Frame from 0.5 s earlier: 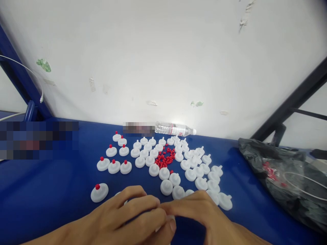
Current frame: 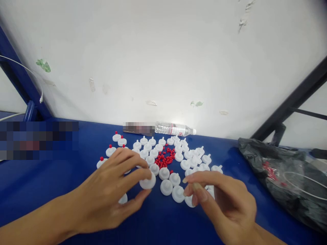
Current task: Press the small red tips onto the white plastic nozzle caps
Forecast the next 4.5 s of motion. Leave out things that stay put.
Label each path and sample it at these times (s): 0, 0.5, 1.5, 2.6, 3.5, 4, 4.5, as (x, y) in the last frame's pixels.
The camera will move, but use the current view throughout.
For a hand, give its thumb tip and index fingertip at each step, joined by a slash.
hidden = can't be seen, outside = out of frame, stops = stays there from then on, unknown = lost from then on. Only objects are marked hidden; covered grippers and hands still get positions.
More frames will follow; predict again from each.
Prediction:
white plastic nozzle cap: (148, 180) (127, 170) (123, 169) stops
white plastic nozzle cap: (135, 151) (135, 151) (134, 156) (152, 190) (156, 197) (164, 233) hidden
left hand: (145, 182)/(152, 183) (131, 165)/(129, 169) (134, 152)/(140, 149) (155, 198)/(158, 184) (153, 211)/(168, 188) outside/(167, 223) unknown
right hand: (192, 190)/(185, 185) (187, 182)/(180, 179) (180, 167)/(177, 171) (177, 191)/(167, 196) (164, 216)/(160, 214) outside/(141, 219) (166, 221)/(160, 182)

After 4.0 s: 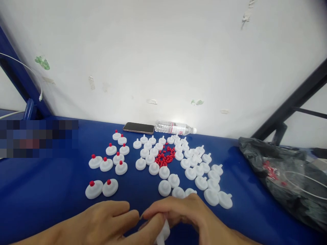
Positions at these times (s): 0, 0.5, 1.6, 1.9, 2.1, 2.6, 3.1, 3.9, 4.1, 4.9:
white plastic nozzle cap: (163, 232) hidden (126, 158) (128, 159) (130, 159) (130, 161) stops
white plastic nozzle cap: (141, 163) (141, 163) (141, 163) (141, 163) (141, 163) (141, 163) (141, 169) (146, 177) (147, 179) (149, 179)
right hand: outside/(140, 218) (166, 220)/(160, 181) (174, 181)/(164, 166) (174, 183)/(164, 166) (174, 181)/(165, 167) (175, 177)/(168, 176) (176, 176)/(168, 176) (181, 173)/(168, 173) (177, 177)/(170, 177) (172, 183)/(169, 183)

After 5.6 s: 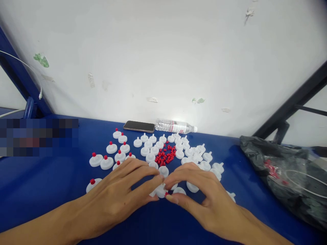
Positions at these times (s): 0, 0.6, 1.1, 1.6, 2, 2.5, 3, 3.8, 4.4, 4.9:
white plastic nozzle cap: (156, 189) (161, 221) (161, 220) (154, 182) (142, 174) stops
white plastic nozzle cap: (137, 143) (137, 143) (137, 143) (137, 143) (137, 143) (138, 143) (137, 149) (136, 152) (147, 188) hidden
left hand: (151, 191)/(165, 183) (155, 212)/(173, 219) (153, 218)/(175, 218) (149, 183)/(161, 175) (144, 177)/(150, 172) (136, 153)/(143, 141) (134, 151)/(142, 145) (135, 146)/(142, 143) (148, 191)/(152, 188) unknown
right hand: (170, 197)/(166, 189) outside/(154, 213) (171, 235)/(157, 213) (179, 183)/(172, 170) (185, 172)/(169, 162) (182, 175)/(168, 165) (182, 176)/(166, 166) (178, 170)/(172, 171) (179, 167)/(175, 170) (178, 169)/(172, 167)

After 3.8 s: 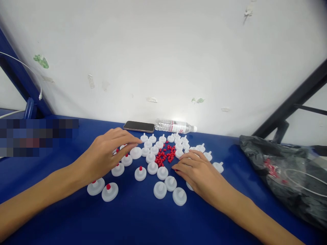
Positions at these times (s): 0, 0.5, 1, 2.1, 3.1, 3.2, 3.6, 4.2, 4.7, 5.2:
white plastic nozzle cap: (135, 152) (146, 188) hidden (156, 189) (158, 218) (159, 221) (148, 180) (145, 180) (140, 180) (138, 178)
white plastic nozzle cap: (160, 190) (160, 190) (160, 190) (160, 190) (160, 190) (160, 190) (160, 190) (160, 190) (160, 190) (165, 201)
left hand: (134, 147)/(142, 143) (148, 191)/(152, 188) unknown
right hand: (178, 169)/(172, 171) (179, 167)/(175, 170) (178, 168)/(171, 167) (172, 195)/(165, 183) unknown

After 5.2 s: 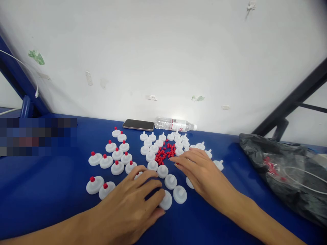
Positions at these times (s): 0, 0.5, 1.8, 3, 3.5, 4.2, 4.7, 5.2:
white plastic nozzle cap: (166, 200) (173, 209) (165, 207) hidden (173, 193) (167, 197) (152, 190) (137, 177)
left hand: (164, 203)/(164, 197) (175, 225)/(178, 207) (163, 210)/(165, 218) unknown
right hand: (180, 166)/(171, 165) (175, 172)/(171, 173) (176, 176)/(176, 176) (165, 229)/(165, 182) (172, 218)/(159, 193) (167, 229)/(159, 176) (177, 177)/(174, 175) (181, 171)/(178, 173)

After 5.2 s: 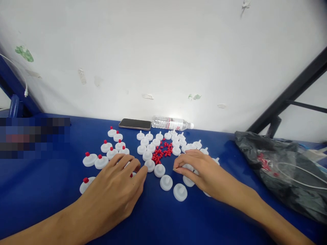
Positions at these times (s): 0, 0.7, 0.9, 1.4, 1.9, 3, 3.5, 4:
white plastic nozzle cap: (180, 192) (159, 215) (158, 215) (155, 206) (162, 215) (143, 192) (141, 189) (139, 187)
white plastic nozzle cap: (166, 182) (166, 182) (166, 182) (166, 182) (166, 182) (166, 182) (166, 182) (170, 189)
left hand: (140, 175)/(146, 176) (158, 231)/(156, 213) (156, 228)/(157, 215) (162, 215)/(155, 204) (149, 229)/(162, 216) (144, 194)/(138, 197) (143, 190)/(146, 175) (166, 235)/(183, 224)
right hand: (178, 170)/(174, 172) (168, 209)/(162, 212) (164, 210)/(162, 207) (161, 219)/(156, 222) outside/(141, 209) (179, 175)/(160, 168) (177, 178)/(158, 171) (175, 174)/(162, 170)

